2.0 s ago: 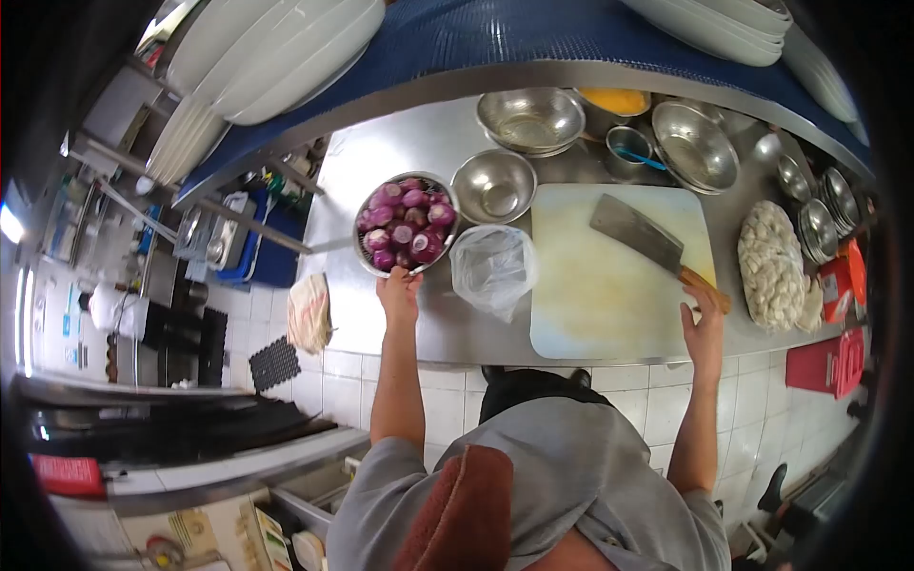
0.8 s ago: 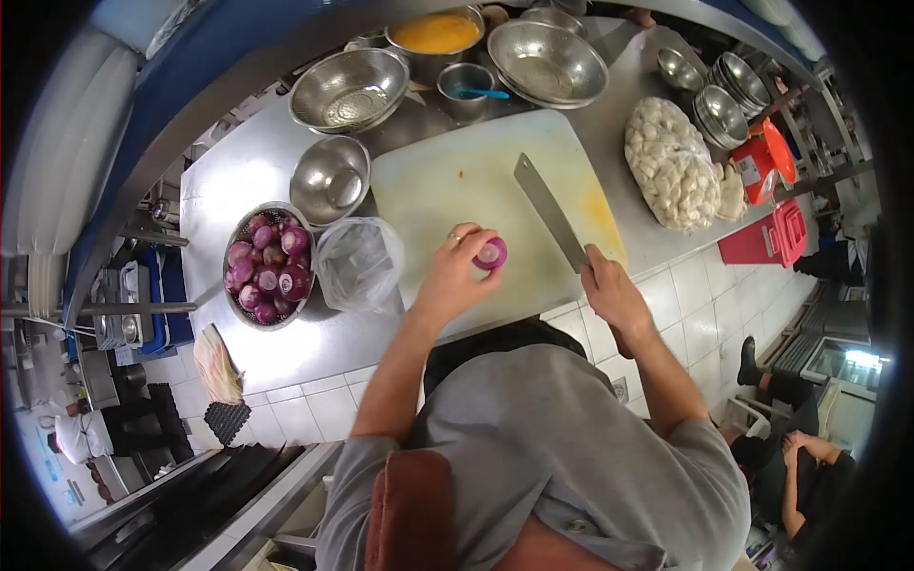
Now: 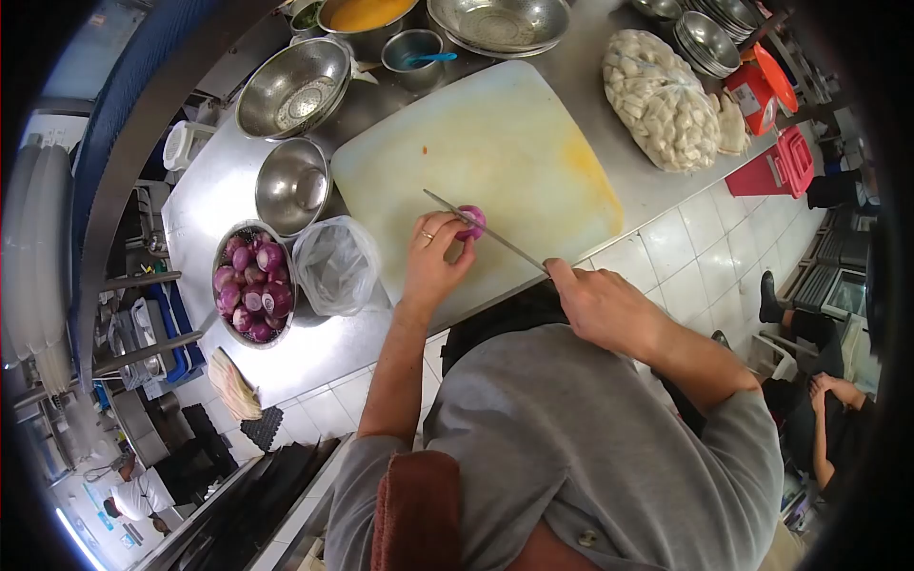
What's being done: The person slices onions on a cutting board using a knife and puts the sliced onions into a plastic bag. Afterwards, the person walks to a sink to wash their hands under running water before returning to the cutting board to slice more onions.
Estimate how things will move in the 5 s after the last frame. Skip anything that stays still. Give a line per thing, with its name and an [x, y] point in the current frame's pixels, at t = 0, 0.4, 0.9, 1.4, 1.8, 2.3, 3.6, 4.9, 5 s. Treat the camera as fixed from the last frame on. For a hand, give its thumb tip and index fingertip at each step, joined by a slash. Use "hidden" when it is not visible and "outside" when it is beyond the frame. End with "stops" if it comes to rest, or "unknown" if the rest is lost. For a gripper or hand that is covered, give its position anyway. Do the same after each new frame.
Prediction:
cleaver with wooden handle: [503, 241] [460, 217] [461, 210] [489, 226] [509, 239] [493, 229] [495, 218] stops
light purple onion: [470, 223] [444, 203] [457, 222] [477, 232] [476, 231] [477, 225] [475, 235] [476, 234] [462, 235]
right hand: [577, 299]/[566, 276] [527, 267]/[514, 249] [519, 253]/[511, 233] [551, 276]/[543, 256] [570, 298]/[561, 278] [558, 284]/[549, 266] [545, 257]/[539, 234] [541, 251]/[539, 234] [539, 248]/[538, 232]

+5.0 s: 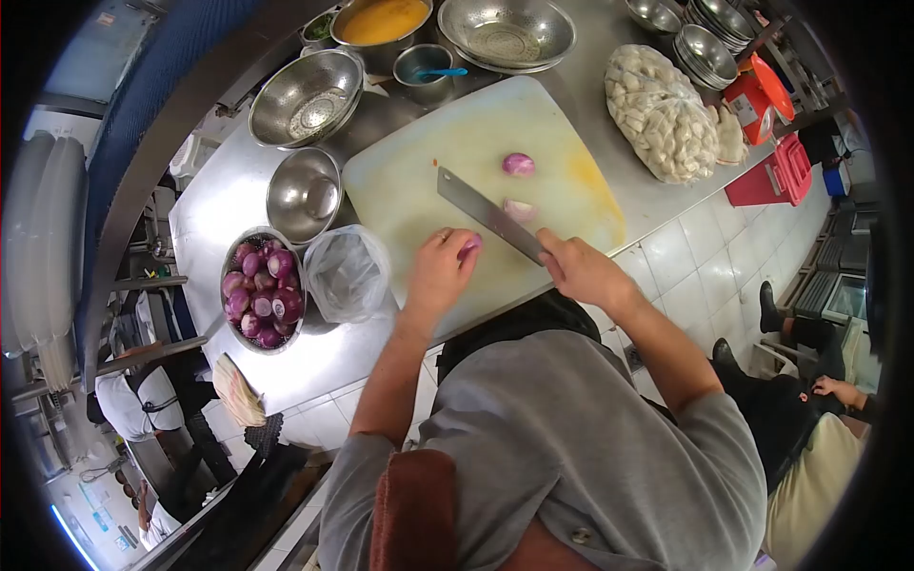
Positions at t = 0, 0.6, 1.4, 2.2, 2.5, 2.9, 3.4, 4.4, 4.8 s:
cleaver with wooden handle: [500, 224] [483, 229] [478, 239] [482, 241] [463, 216] [488, 255] [519, 223] [483, 224] [483, 225]
light purple onion half: [518, 164] [518, 164] [518, 164] [518, 164] [518, 164] [522, 165] [471, 207] [482, 240] [484, 243]
left hand: [479, 253]/[479, 241] [472, 251]/[480, 248] [469, 252]/[475, 249] [463, 253]/[471, 248] [460, 254]/[469, 248] [509, 177]/[528, 163] [480, 222]/[486, 194] [476, 250]/[483, 241] [477, 249]/[481, 239]
right hand: [546, 257]/[545, 242] [543, 285]/[537, 266] [544, 288]/[533, 269] [557, 294]/[545, 274] [518, 256]/[512, 237] [527, 282]/[524, 268] [554, 249]/[549, 231] [552, 280]/[541, 259] [551, 283]/[540, 262]

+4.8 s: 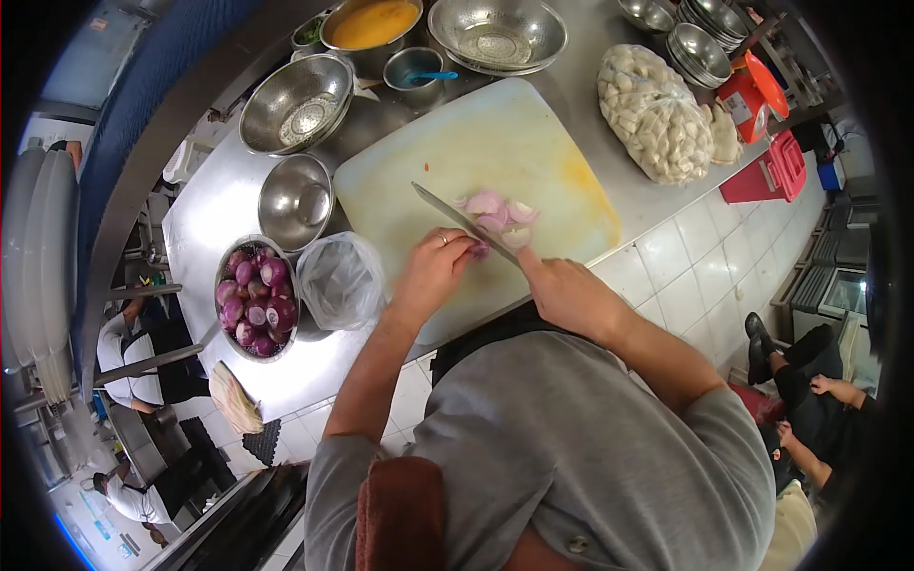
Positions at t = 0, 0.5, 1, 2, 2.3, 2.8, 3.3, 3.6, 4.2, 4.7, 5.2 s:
cleaver with wooden handle: [476, 231] [468, 232] [469, 235] [469, 231] [475, 244] [460, 231] [454, 230] [471, 239] [466, 233] [505, 192] [489, 208]
dark red onion: hidden hidden hidden hidden hidden hidden hidden [279, 314] [279, 314] [280, 305] [460, 237]
pile of onion slices: [498, 216] [498, 216] [498, 216] [498, 216] [498, 216] [498, 216] [498, 216] [498, 216] [498, 216] [521, 177] [515, 191]
left hand: [469, 255]/[474, 245] [470, 255]/[473, 247] [469, 257]/[469, 250] [460, 259]/[466, 251] [460, 254]/[469, 248] [458, 254]/[465, 249] [456, 253]/[464, 249] [455, 254]/[464, 249] [408, 267]/[410, 251] [296, 312]/[271, 286] [463, 263]/[463, 240]
right hand: [545, 288]/[534, 268] [538, 281]/[523, 256] [535, 283]/[521, 260] [518, 271]/[517, 251] [550, 303]/[538, 281] [524, 279]/[511, 259] [516, 271]/[508, 255] [531, 284]/[525, 266] [524, 269]/[515, 243] [550, 223]/[545, 201] [539, 260]/[538, 243]

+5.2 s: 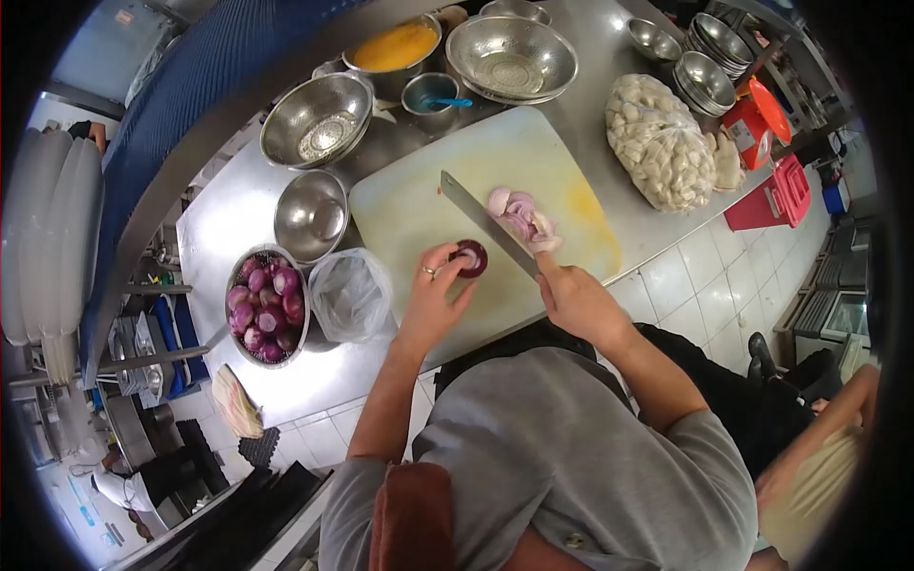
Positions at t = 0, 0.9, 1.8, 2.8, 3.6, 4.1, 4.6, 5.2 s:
cleaver with wooden handle: [497, 233] [474, 258] [454, 240] [524, 238] [500, 256] [497, 252] [496, 249] [495, 262]
dark red onion: [468, 258] [466, 255] [467, 245] [476, 275] [493, 263] [491, 264] [498, 276] [498, 274]
left hand: [470, 284]/[471, 262] [466, 277]/[463, 263] [461, 270]/[457, 255] [474, 289]/[471, 266] [488, 277]/[489, 259] [487, 278]/[484, 262] [493, 282]/[494, 268] [492, 281]/[491, 271]
right hand: [542, 283]/[542, 267] [543, 318]/[534, 296] [511, 288]/[499, 266] [575, 255]/[565, 238] [564, 282]/[552, 268] [559, 284]/[553, 271] [555, 274]/[544, 261] [566, 295]/[554, 278]

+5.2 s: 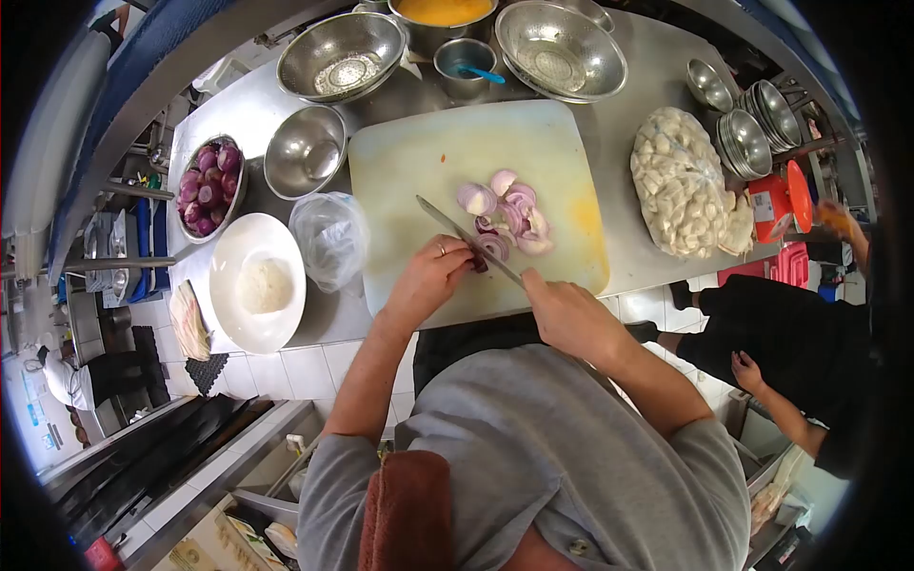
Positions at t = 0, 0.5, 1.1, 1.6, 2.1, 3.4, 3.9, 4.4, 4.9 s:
cleaver with wooden handle: [478, 248] [480, 233] [465, 240] [468, 242] [460, 234] [481, 245] [481, 258] [501, 240] [491, 244]
dark red onion half: [476, 198] [476, 198] [476, 198] [476, 198] [476, 198] [476, 198] [480, 191] [466, 257] [480, 251]
left hand: [469, 266]/[472, 256] [471, 265]/[474, 251] [451, 269]/[465, 262] [458, 264]/[463, 257] [451, 264]/[463, 256] [428, 212]/[444, 188] [475, 204]/[483, 184] [459, 279]/[463, 262] [471, 262]/[478, 247]
right hand: [541, 303]/[534, 282] [521, 270]/[524, 255] [516, 285]/[519, 273] [526, 301]/[524, 287] [511, 286]/[509, 271] [525, 291]/[527, 276] [526, 288]/[521, 268] [547, 291]/[546, 269] [548, 299]/[540, 281]

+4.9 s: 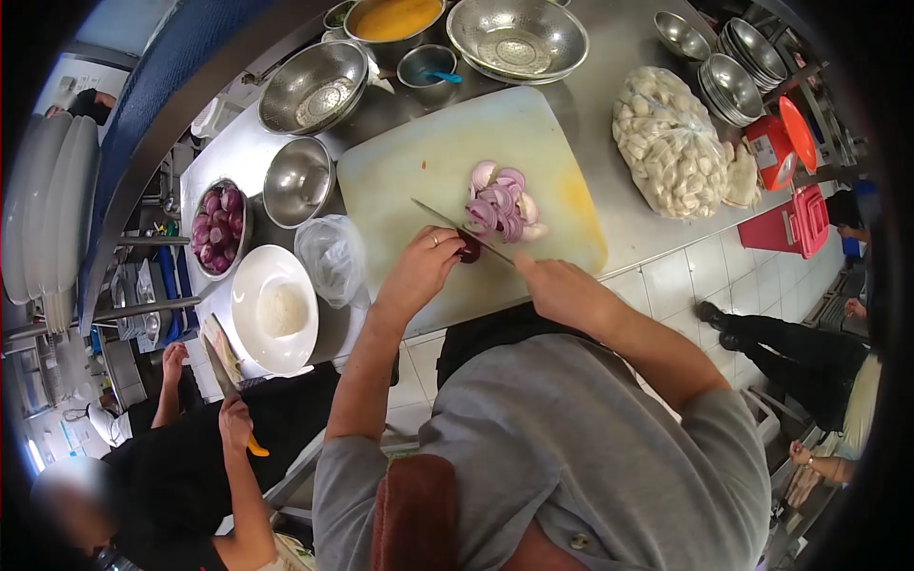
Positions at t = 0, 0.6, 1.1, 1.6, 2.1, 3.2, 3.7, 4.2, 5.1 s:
cleaver with wooden handle: [474, 238] [457, 230] [462, 225] [453, 236] [457, 244] [464, 238] [456, 230] [455, 234] [446, 229]
right hand: [540, 284]/[529, 267] [524, 277]/[514, 263] [511, 261]/[509, 243] [523, 288]/[510, 269] [526, 294]/[514, 278] [525, 279]/[515, 262] [522, 285]/[509, 265] [517, 292]/[505, 273] [511, 281]/[500, 262]

